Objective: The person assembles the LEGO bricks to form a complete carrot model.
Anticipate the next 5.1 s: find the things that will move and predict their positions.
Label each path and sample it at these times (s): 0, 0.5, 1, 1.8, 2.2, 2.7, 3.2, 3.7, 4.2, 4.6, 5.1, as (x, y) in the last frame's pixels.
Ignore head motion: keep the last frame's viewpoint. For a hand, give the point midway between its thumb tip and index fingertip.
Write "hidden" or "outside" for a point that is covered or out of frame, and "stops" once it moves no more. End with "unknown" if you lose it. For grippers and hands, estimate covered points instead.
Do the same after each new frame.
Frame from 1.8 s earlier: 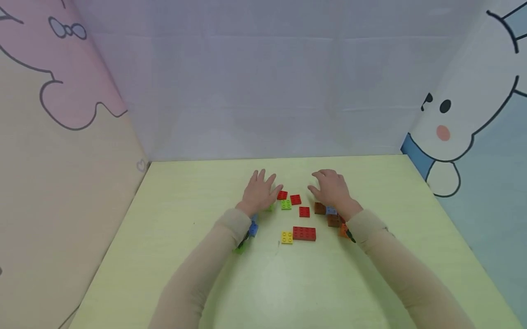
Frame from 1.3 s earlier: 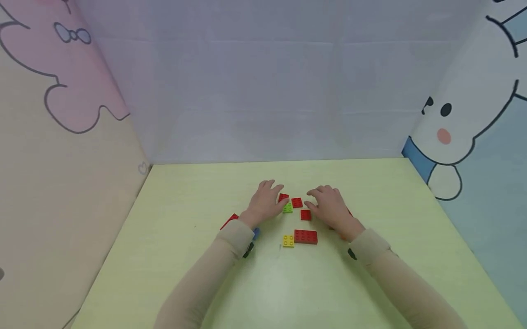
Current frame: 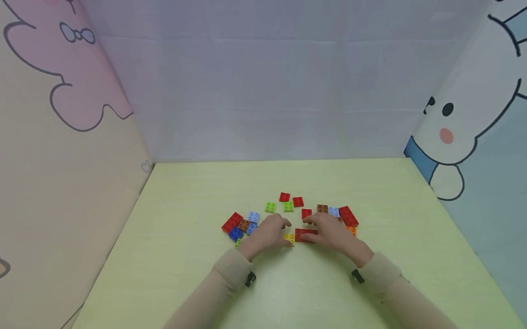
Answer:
long red brick: (306, 235) (306, 235) (306, 235) (300, 233) (297, 234) stops
right hand: (300, 232) (302, 238) (303, 238) (296, 236) (294, 237) (291, 238) stops

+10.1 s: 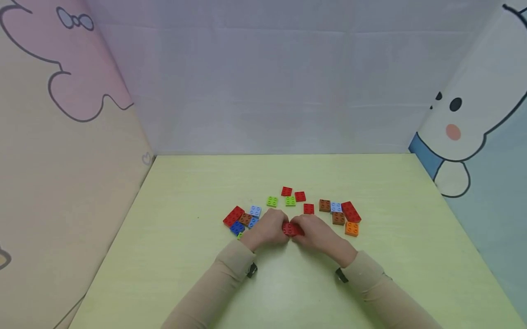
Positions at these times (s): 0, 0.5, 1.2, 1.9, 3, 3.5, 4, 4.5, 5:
right hand: (288, 233) (289, 233) (289, 234) (289, 233) (295, 233) (319, 219) (343, 206) (346, 207) (353, 209)

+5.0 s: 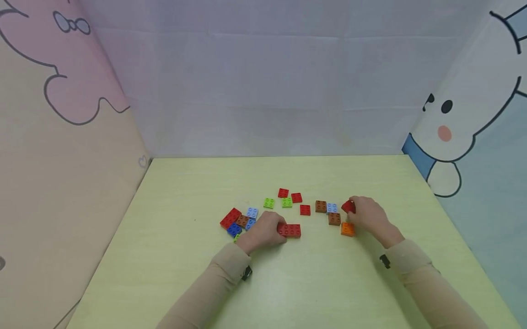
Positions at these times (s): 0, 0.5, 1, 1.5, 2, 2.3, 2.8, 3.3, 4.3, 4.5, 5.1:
long red brick: (349, 207) (348, 199) (331, 205) (314, 221) (305, 225) (303, 225) stops
right hand: (348, 209) (344, 201) (324, 208) (307, 223) (297, 227) (295, 229) (294, 229) (291, 230) stops

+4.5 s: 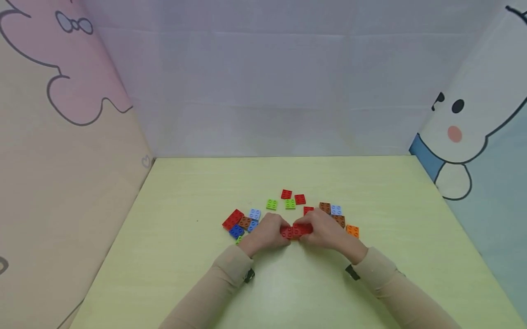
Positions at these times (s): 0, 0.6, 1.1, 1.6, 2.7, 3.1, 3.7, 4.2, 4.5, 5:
left hand: (289, 240) (289, 242) (288, 241) (288, 240) (287, 241) (284, 236) (256, 215) (237, 213) (236, 216) (235, 218)

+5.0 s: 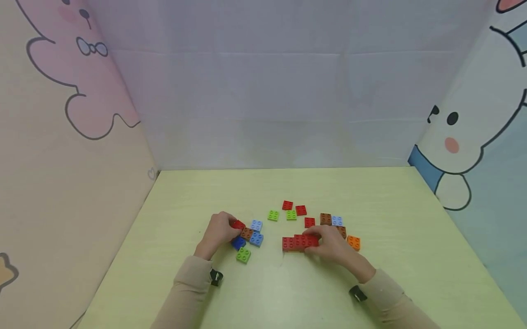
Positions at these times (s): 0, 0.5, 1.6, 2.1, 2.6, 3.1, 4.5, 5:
long red brick: (237, 225) (236, 220) (273, 236) (279, 238) (282, 238) stops
left hand: (237, 227) (237, 222) (278, 238) (283, 240) (286, 240) stops

